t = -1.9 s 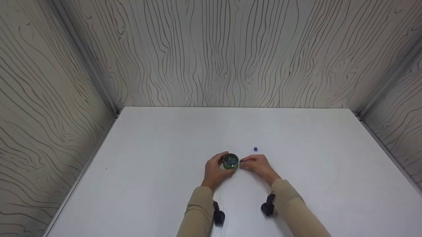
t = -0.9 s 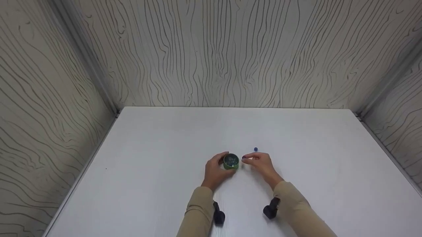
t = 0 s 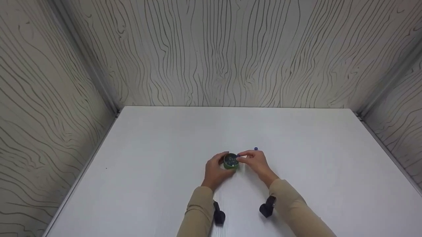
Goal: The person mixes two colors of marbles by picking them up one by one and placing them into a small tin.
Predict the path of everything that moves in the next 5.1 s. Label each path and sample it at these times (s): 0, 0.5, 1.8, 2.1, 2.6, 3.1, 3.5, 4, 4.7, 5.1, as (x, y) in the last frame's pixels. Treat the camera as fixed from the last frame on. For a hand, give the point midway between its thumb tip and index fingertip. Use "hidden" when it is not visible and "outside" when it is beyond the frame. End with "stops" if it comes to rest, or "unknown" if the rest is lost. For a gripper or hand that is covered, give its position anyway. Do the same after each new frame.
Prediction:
right hand: (243, 163) (241, 163) (237, 164) (237, 163) (237, 164) (240, 163) (243, 162) (247, 162) (254, 160) (258, 160)

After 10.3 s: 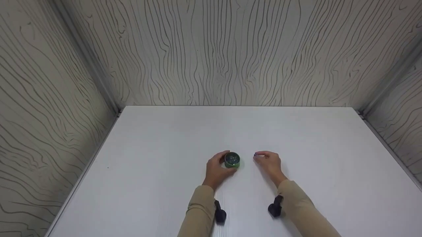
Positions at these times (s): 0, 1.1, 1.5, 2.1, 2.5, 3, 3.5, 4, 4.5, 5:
blue marble: (256, 155) (246, 153) (243, 152) (239, 153) (237, 153) (238, 153) (237, 153) (236, 154) stops
right hand: (260, 161) (249, 159) (247, 159) (243, 160) (241, 160) (242, 160) (241, 160) (240, 161) stops

